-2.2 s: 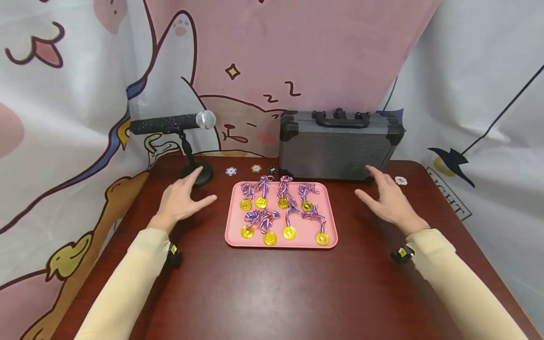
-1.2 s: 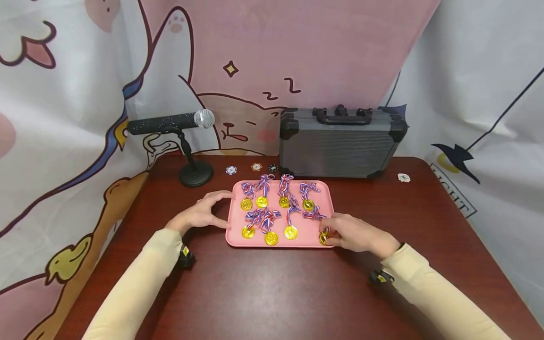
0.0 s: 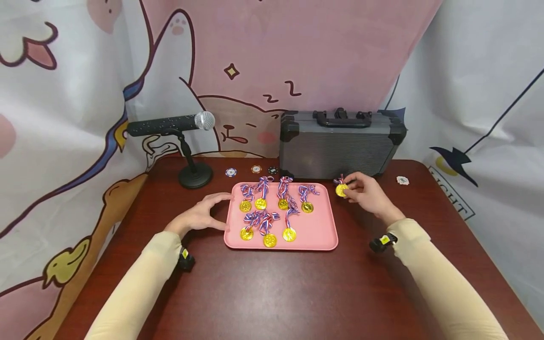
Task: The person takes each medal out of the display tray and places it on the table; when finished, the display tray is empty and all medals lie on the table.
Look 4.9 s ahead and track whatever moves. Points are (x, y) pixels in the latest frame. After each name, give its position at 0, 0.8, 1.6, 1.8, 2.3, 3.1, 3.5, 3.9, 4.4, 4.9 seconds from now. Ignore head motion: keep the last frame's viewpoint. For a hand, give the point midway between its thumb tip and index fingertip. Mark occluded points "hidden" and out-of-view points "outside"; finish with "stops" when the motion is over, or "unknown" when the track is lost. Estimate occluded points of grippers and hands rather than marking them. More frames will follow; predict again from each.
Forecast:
gold medal with striped ribbon: (308, 207) (308, 207) (308, 207) (308, 207) (308, 207) (336, 186) (361, 181) (353, 197) stops
right hand: (351, 186) (345, 195) (317, 199) (312, 205) (309, 207) (343, 184) (369, 179) (360, 194) (356, 193) (349, 188)

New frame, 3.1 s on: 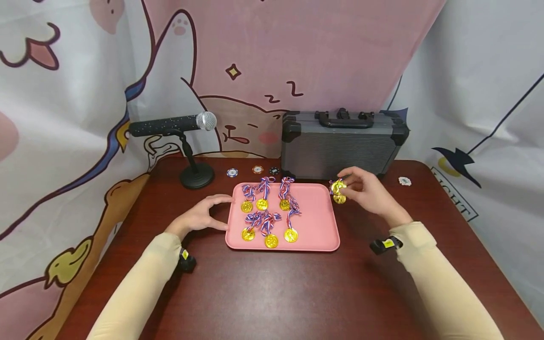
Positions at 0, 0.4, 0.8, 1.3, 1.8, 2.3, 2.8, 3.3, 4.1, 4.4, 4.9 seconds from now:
gold medal with striped ribbon: (338, 187) (363, 181) (355, 198) stops
gold medal with striped ribbon: (291, 235) (291, 235) (291, 235) (291, 235) (291, 235) (291, 235) (290, 237) (296, 238) (357, 182) (378, 173) (377, 188)
right hand: (345, 184) (371, 179) (362, 195) (357, 194) (351, 189) (312, 214) (294, 235) (301, 239) (363, 179) (388, 169) (386, 186)

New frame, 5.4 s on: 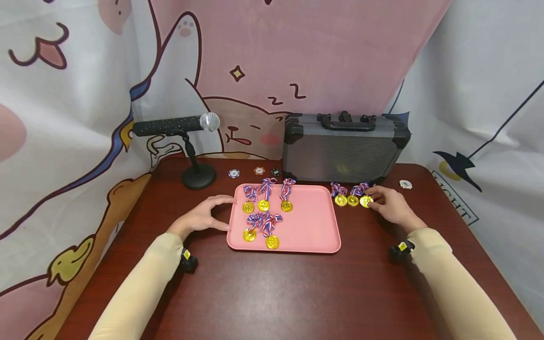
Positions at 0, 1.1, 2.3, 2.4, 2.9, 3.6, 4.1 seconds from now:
gold medal with striped ribbon: (286, 206) (286, 206) (296, 214) (299, 215) (339, 195) (396, 173) (384, 200)
right hand: (374, 199) (352, 191) (299, 213) (303, 214) (345, 192) (406, 169) (392, 196)

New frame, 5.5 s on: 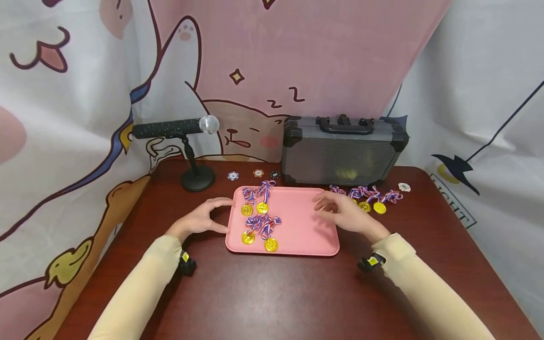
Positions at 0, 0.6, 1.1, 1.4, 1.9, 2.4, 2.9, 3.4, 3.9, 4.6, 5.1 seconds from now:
gold medal with striped ribbon: (271, 245) (271, 245) (276, 242) (289, 241) (321, 219) (349, 218) (344, 233) stops
right hand: (322, 209) (278, 235) (273, 241) (283, 240) (322, 216) (351, 213) (349, 227) (347, 219) (295, 215) (250, 237) (255, 245)

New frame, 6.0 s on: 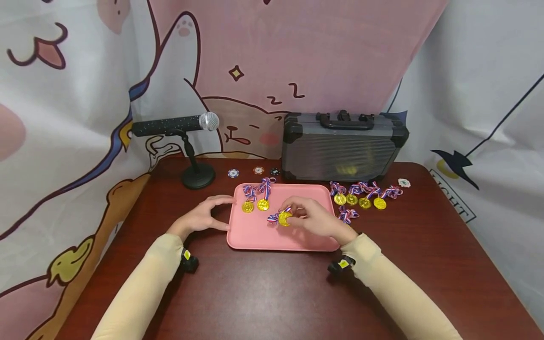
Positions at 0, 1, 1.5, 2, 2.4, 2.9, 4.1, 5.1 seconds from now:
gold medal with striped ribbon: (285, 218) (373, 207) (361, 228) (359, 232) stops
gold medal with striped ribbon: (264, 205) (264, 205) (264, 205) (264, 205) (264, 205) (264, 205) (271, 211) (374, 204)
right hand: (290, 217) (381, 205) (367, 225) (367, 220) (337, 208) (286, 206) (274, 209) (379, 204)

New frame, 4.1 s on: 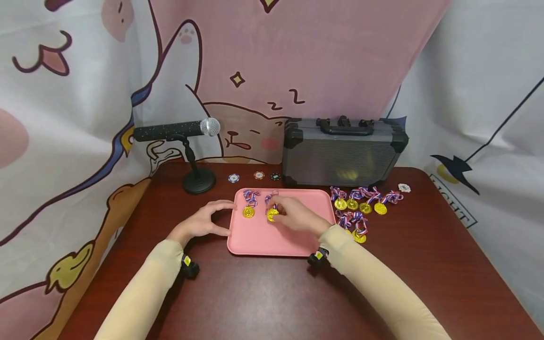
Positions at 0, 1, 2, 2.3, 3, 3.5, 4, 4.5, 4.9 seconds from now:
gold medal with striped ribbon: (272, 215) (374, 208) (372, 234) stops
gold medal with striped ribbon: (248, 212) (248, 212) (248, 212) (248, 212) (248, 212) (248, 212) (248, 212) (255, 219) (267, 212)
right hand: (275, 213) (379, 209) (376, 234) (379, 230) (328, 207) (272, 207) (252, 211) (259, 218) (273, 209)

